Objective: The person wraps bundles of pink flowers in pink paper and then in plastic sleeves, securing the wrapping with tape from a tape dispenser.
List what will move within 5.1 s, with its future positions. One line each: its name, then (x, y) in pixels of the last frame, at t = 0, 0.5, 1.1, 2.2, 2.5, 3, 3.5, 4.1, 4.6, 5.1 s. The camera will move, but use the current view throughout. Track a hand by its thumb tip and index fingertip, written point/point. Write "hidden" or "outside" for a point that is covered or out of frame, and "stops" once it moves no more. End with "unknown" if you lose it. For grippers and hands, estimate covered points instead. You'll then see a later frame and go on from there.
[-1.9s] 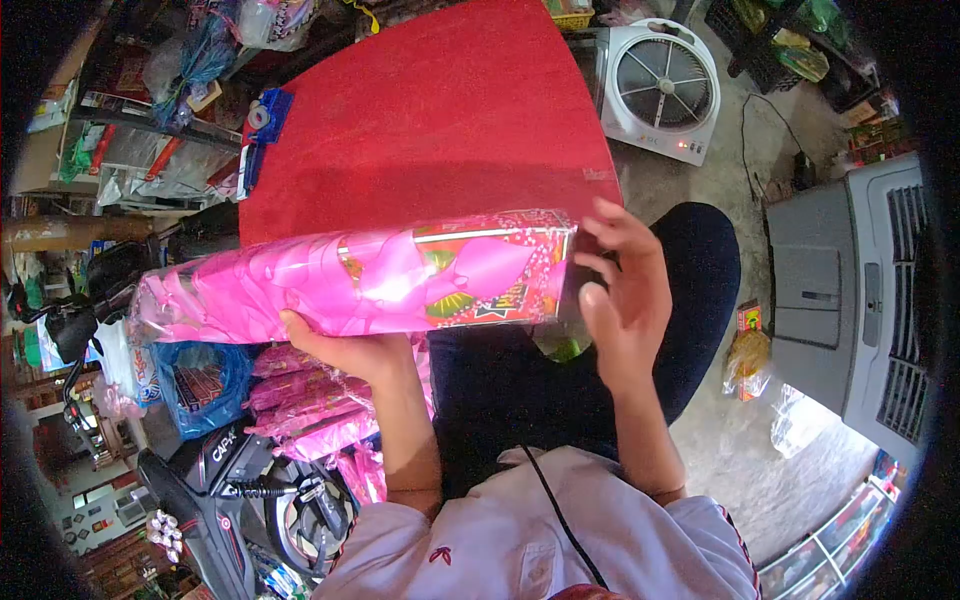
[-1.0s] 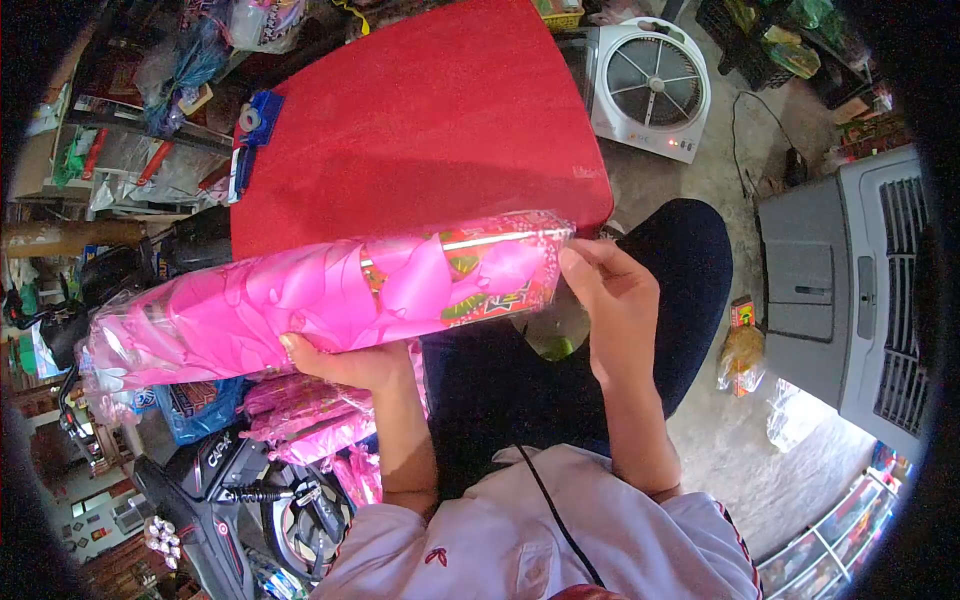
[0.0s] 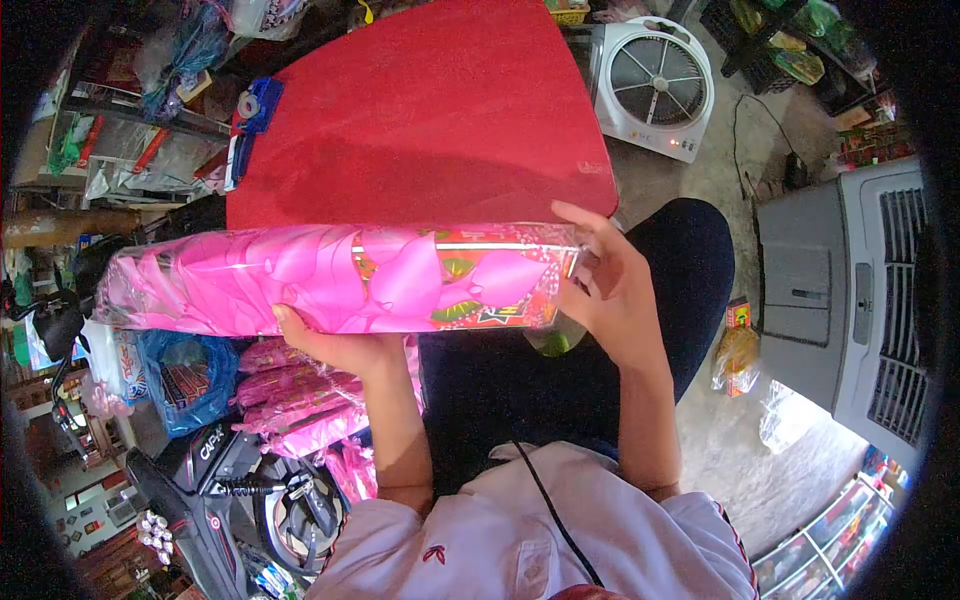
pink wrapped flower bundle in plastic sleeve: (342, 280) (347, 278) (335, 277) (330, 272) (334, 273) (338, 266) (333, 267) (322, 264) stops
left hand: (276, 307)/(292, 256) (281, 299)/(300, 250) (277, 301)/(304, 249) (277, 290)/(304, 241) (283, 293)/(305, 243) (281, 287)/(307, 238) (284, 284)/(312, 239) (279, 284)/(306, 240) (280, 289)/(304, 243) (276, 282)/(303, 235)
right hand: (543, 291)/(556, 212) (543, 321)/(549, 207) (521, 321)/(539, 215) (555, 292)/(547, 223) (541, 299)/(535, 219) (552, 320)/(549, 198) (559, 293)/(546, 224) (543, 296)/(535, 275) (517, 308)/(527, 223) (534, 308)/(536, 206)

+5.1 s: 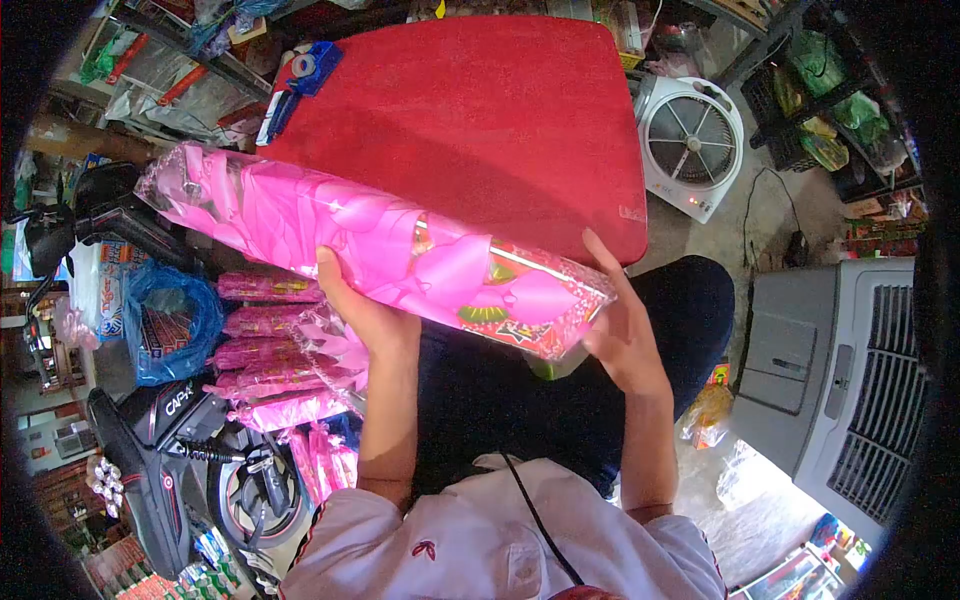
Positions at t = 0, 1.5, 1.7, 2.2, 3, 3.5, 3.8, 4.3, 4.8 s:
pink wrapped flower bundle in plastic sleeve: (375, 246) (535, 188) (544, 203) (559, 208) (602, 206) (610, 180) (606, 178) (605, 213) (612, 211)
small roll of clear tape: (303, 64) (303, 64) (303, 64) (303, 64) (303, 64) (303, 62) (298, 55) (472, 276) (508, 290)
left hand: (314, 251)/(348, 211) (518, 287)/(484, 236) (529, 293)/(497, 238) (540, 299)/(517, 250) (424, 130)/(402, 100) (299, 62)/(303, 48) (297, 52)/(293, 53) (460, 272)/(483, 257) (486, 289)/(504, 260)
right hand: (580, 333)/(588, 239) (497, 297)/(535, 209) (506, 289)/(536, 230) (522, 284)/(541, 241) (581, 281)/(593, 234) (579, 278)/(590, 226) (570, 269)/(579, 222) (573, 265)/(579, 234) (603, 310)/(573, 243)

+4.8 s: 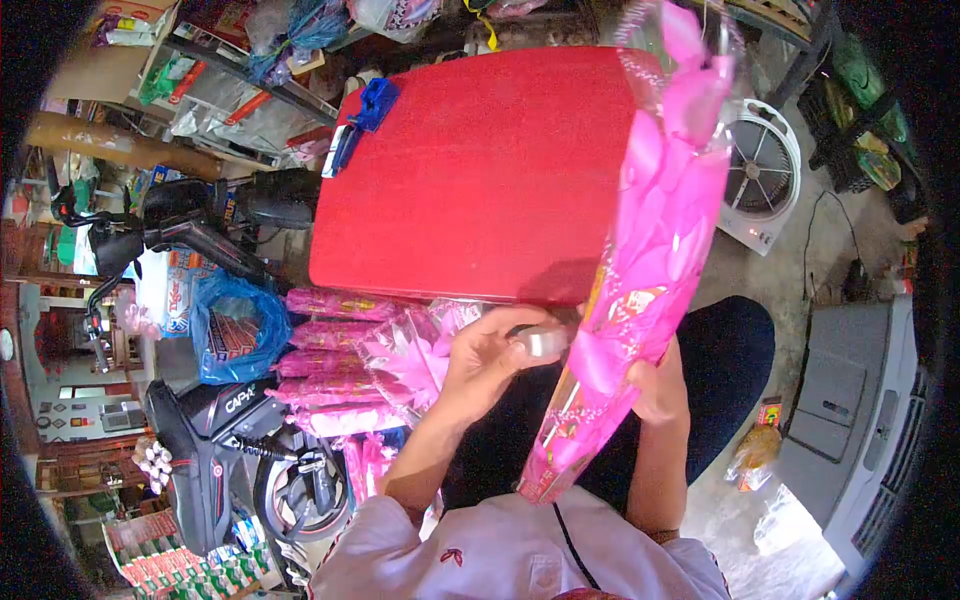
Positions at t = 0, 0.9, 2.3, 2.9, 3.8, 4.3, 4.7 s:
pink wrapped flower bundle in plastic sleeve: (648, 267) (654, 272) (627, 269) (636, 275) (641, 281) (645, 287) (644, 275)
small roll of clear tape: (543, 342) (540, 315) (540, 339) (545, 340) (545, 341) (552, 345) (541, 340)
left hand: (520, 343)/(541, 314) (497, 310)/(548, 311) (530, 340)/(538, 310) (540, 344)/(547, 301) (538, 343)/(549, 351) (530, 337)/(542, 362) (545, 358)/(548, 309)
right hand: (628, 368)/(613, 294) (622, 356)/(578, 318) (596, 405)/(596, 313) (599, 410)/(595, 316) (602, 409)/(582, 322) (606, 405)/(593, 318) (606, 364)/(570, 314)

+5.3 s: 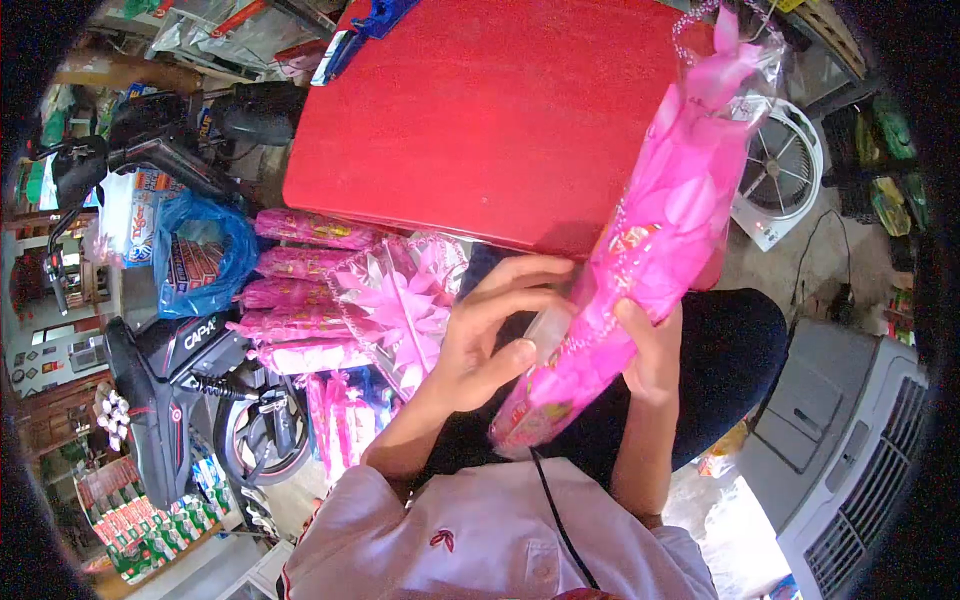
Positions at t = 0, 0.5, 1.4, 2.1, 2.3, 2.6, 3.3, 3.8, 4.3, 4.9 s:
pink wrapped flower bundle in plastic sleeve: (653, 247) (651, 237) (686, 260) (685, 259) (683, 255) (688, 261) (682, 269) (700, 277) (722, 289) (716, 287)
small roll of clear tape: (546, 333) (564, 332) (554, 300) (560, 316) (563, 311) (566, 315) (565, 316) (567, 317) (575, 332) (566, 333)
left hand: (541, 354)/(565, 306) (566, 355)/(577, 297) (541, 290)/(546, 289) (526, 316)/(555, 299) (530, 330)/(550, 284) (541, 334)/(549, 271) (538, 340)/(549, 302) (534, 320)/(553, 320) (542, 356)/(559, 305) (551, 368)/(543, 299)
right hand: (615, 307)/(631, 255) (603, 298)/(622, 258) (606, 367)/(581, 289) (653, 324)/(601, 289) (660, 306)/(600, 284) (657, 332)/(596, 282) (663, 354)/(589, 281) (667, 353)/(591, 299) (662, 351)/(587, 303) (654, 341)/(581, 304)

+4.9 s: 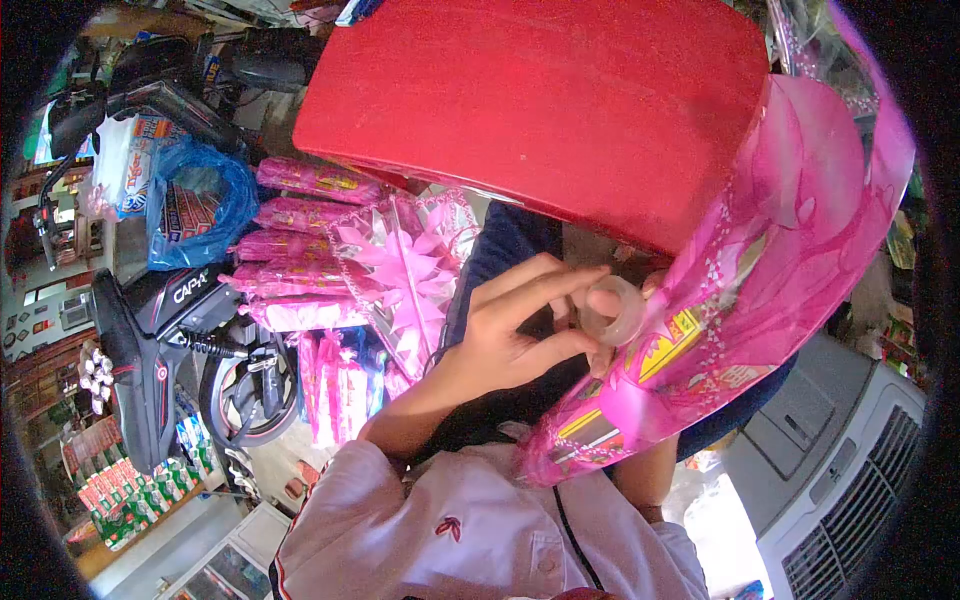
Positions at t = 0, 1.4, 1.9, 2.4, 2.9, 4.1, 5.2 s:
pink wrapped flower bundle in plastic sleeve: (762, 282) (761, 277) (777, 287) (775, 294) (774, 294) (777, 298) (769, 288)
small roll of clear tape: (612, 309) (623, 289) (615, 285) (617, 284) (618, 293) (617, 293) (612, 285)
left hand: (601, 345)/(595, 269) (602, 328)/(595, 288) (603, 329)/(596, 296) (597, 327)/(582, 305) (583, 320)/(579, 293) (587, 309)/(575, 280) (573, 306)/(571, 273)
right hand: (693, 328)/(626, 280) (681, 306)/(608, 279) (675, 303)/(600, 280) (665, 297)/(589, 286) (650, 291)/(577, 289) (660, 284)/(597, 317) (663, 317)/(599, 306)

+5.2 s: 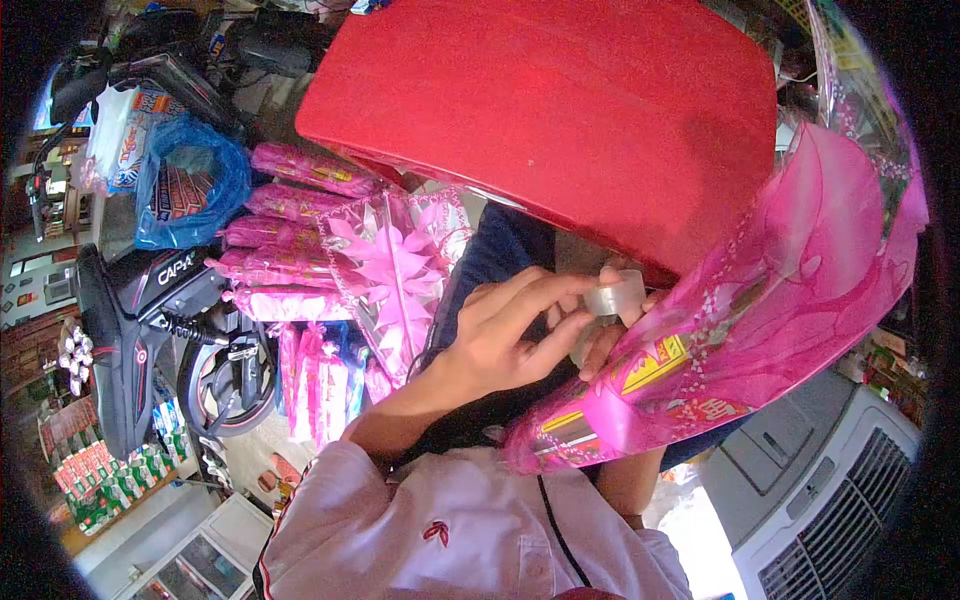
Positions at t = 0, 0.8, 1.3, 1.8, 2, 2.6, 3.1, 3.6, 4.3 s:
pink wrapped flower bundle in plastic sleeve: (765, 307) (766, 317) (762, 301) (714, 272) (715, 268) (716, 263) (715, 261) (718, 264) (721, 266)
small roll of clear tape: (615, 295) (616, 298) (608, 290) (597, 265) stops
left hand: (576, 314)/(578, 281) (582, 322)/(579, 292) (587, 315)/(590, 292) (576, 290)/(579, 270) stops
right hand: (661, 330)/(600, 315) (658, 331)/(606, 297) (659, 341)/(610, 294) (659, 345)/(614, 286) (658, 347)/(616, 286) (655, 356)/(618, 281) (650, 363)/(620, 279) (669, 342)/(616, 282) (679, 332)/(624, 276)

